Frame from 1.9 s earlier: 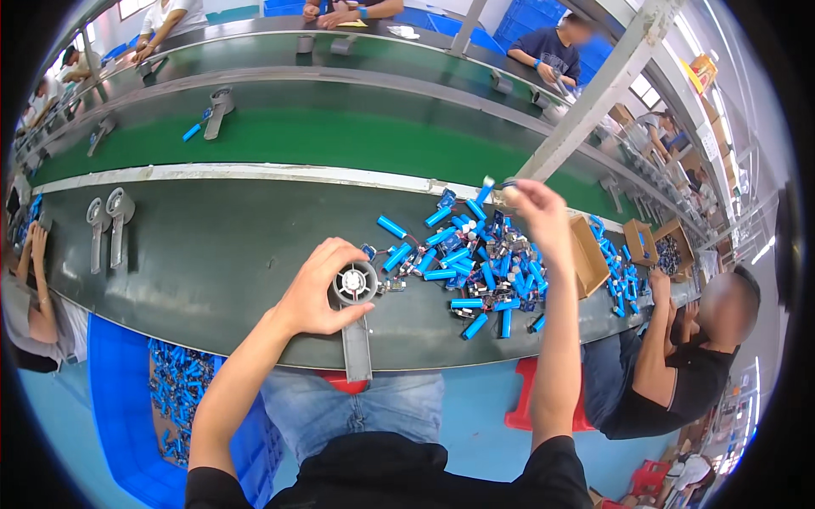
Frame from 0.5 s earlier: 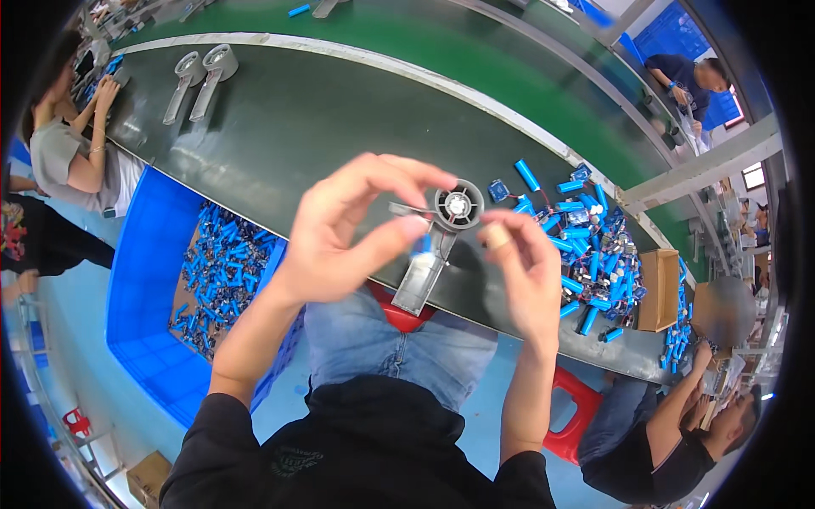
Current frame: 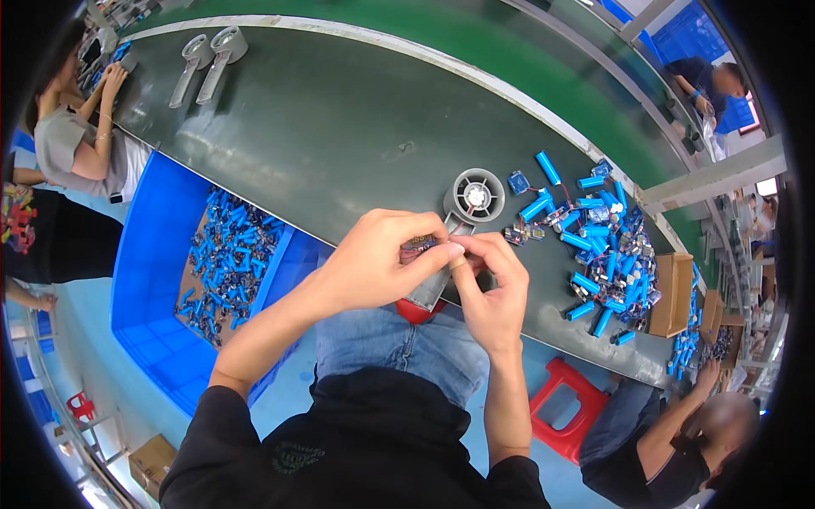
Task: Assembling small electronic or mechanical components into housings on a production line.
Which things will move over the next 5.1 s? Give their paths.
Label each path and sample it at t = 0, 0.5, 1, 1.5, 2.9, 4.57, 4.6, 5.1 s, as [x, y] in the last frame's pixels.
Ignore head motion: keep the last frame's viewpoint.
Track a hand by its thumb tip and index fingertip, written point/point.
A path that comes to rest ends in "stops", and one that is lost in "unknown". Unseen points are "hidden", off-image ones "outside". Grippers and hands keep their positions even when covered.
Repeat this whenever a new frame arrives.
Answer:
gray plastic fan housing: [460, 228] [460, 228] [460, 228] [460, 228] [460, 228] [474, 206] [478, 192] [471, 28]
blue battery with wired circuit board: [419, 246] [420, 238] [422, 230] [427, 249] [424, 253] [418, 220] [418, 204] [438, 27]
left hand: [441, 249]/[440, 245] [427, 241]/[432, 231] [423, 239]/[439, 210] [420, 256]/[451, 217] [419, 245]/[444, 221] [405, 236]/[440, 173] [407, 210]/[440, 148] [430, 24]/[430, 3]
right hand: [453, 256]/[454, 243] [450, 242]/[447, 224] [450, 239]/[452, 233] [455, 239]/[456, 233] [455, 238]/[464, 230] [467, 239]/[469, 243] [475, 216]/[476, 223] [469, 29]/[476, 44]

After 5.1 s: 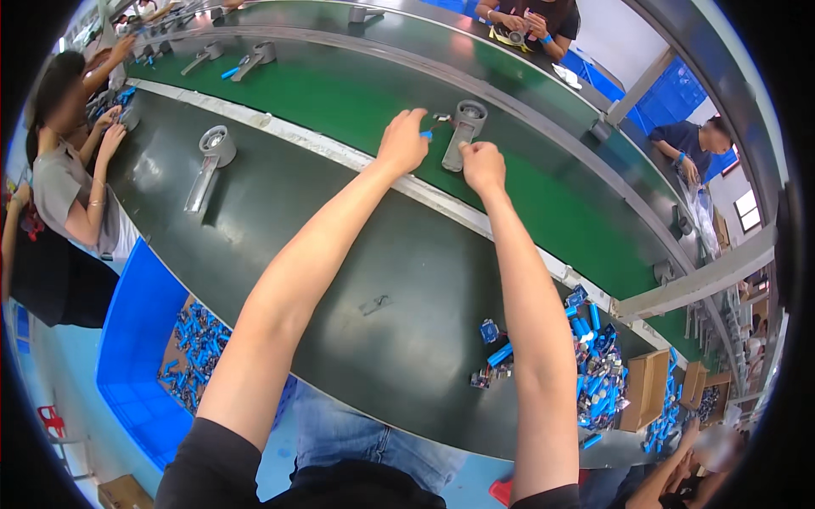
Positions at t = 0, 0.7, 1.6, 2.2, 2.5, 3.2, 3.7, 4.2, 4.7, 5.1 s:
gray plastic fan housing: [463, 132] [414, 96] stops
blue battery with wired circuit board: [432, 129] [378, 103] stops
gray plastic fan housing: hidden [698, 313] [525, 380] [438, 377] stops
blue battery with wired circuit board: hidden hidden hidden [494, 365] [494, 365] [491, 400] [441, 418] [410, 389] stops
left hand: [423, 135]/[424, 110] [525, 239]/[537, 224] [507, 403]/[530, 340] [452, 371]/[458, 316] [447, 363]/[452, 316] [442, 394]/[474, 385] [411, 402]/[437, 396] [395, 372]/[409, 351] [397, 368]/[410, 360] [418, 380]/[420, 377]
right hand: [461, 140]/[467, 154] [672, 314]/[670, 335] [511, 456]/[513, 448] [510, 359]/[510, 346] [501, 375]/[497, 360] [511, 375]/[468, 373] [473, 395]/[443, 393] [443, 384]/[446, 370] [436, 381]/[439, 373] [438, 380]/[437, 378]

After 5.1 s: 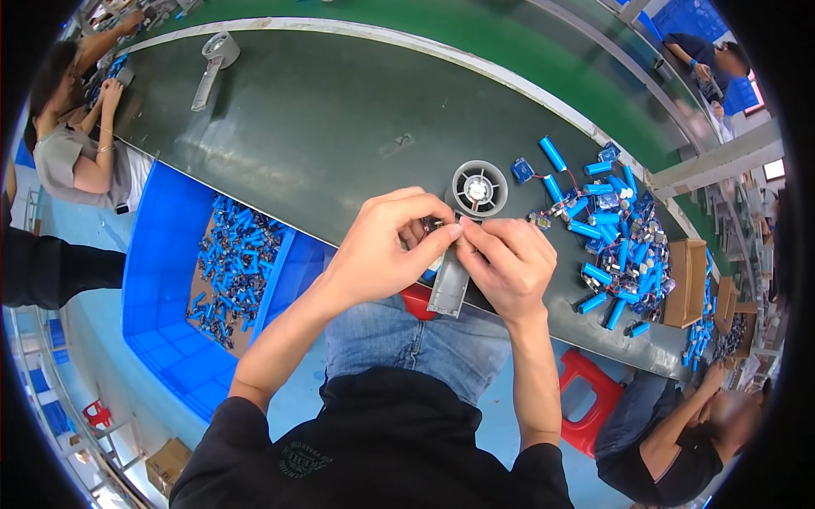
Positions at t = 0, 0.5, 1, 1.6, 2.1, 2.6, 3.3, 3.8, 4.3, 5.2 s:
gray plastic fan housing: [466, 227] [466, 227] [466, 227] [466, 227] [466, 227] [466, 227] [466, 227] [502, 98] [468, 12] outside
blue battery with wired circuit board: [434, 242] [436, 253] [443, 245] [440, 254] [440, 255] [437, 257] [436, 259] [467, 108] [447, 10] outside
left hand: [446, 231]/[449, 229] [442, 228]/[448, 220] [428, 229]/[445, 199] [431, 241]/[454, 215] [430, 241]/[455, 218] [428, 243]/[455, 224] [429, 242]/[455, 217] [450, 73]/[475, 79] outside [508, 116]/[485, 49]
right hand: [469, 235]/[468, 227] [460, 235]/[461, 220] [462, 234]/[461, 226] [464, 231]/[465, 223] [465, 233]/[470, 223] [461, 233]/[466, 224] [470, 240]/[481, 230] [510, 126]/[516, 134] [475, 19]/[482, 34] [504, 186]/[528, 158]

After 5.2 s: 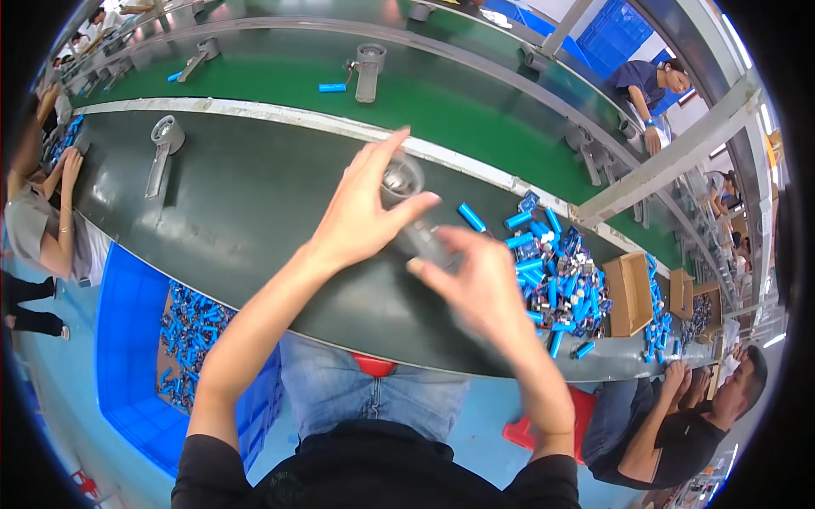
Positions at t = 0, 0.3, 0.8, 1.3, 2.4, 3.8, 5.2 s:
gray plastic fan housing: [411, 207] [408, 287] [399, 285] [390, 295] stops
blue battery with wired circuit board: hidden hidden [524, 264] [425, 317] [356, 313] [365, 325] [365, 327]
left hand: [423, 197]/[400, 134] [417, 281]/[419, 209] [409, 271]/[417, 223] [395, 311]/[413, 299] [367, 293]/[374, 278] [367, 317]/[376, 285] [358, 315]/[381, 289]
right hand: [427, 259]/[448, 227] [479, 268]/[498, 244] [524, 274]/[529, 238] [453, 283]/[430, 247] [398, 292]/[411, 264] [390, 294]/[394, 288] [391, 300]/[396, 294]

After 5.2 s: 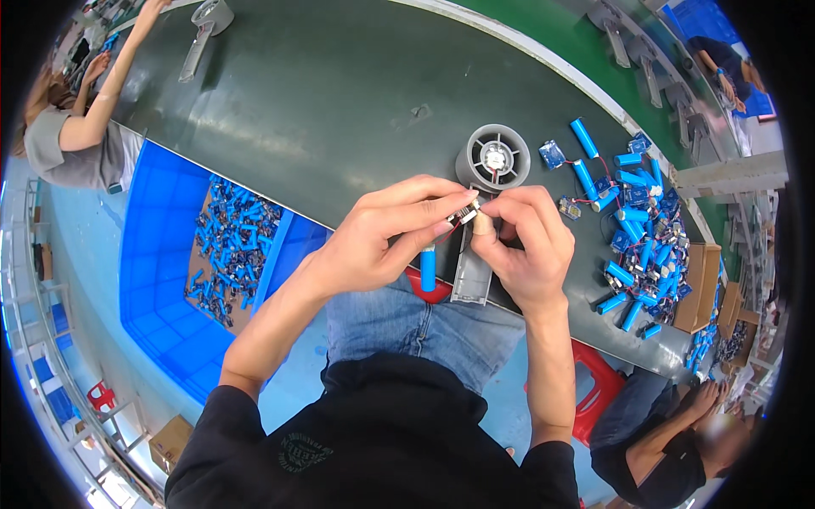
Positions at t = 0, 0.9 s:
gray plastic fan housing: [483, 206] [499, 165]
blue battery with wired circuit board: [443, 242] [440, 173]
left hand: [437, 224]/[474, 196] [442, 117]/[473, 124]
right hand: [480, 213]/[491, 206] [500, 189]/[503, 205]

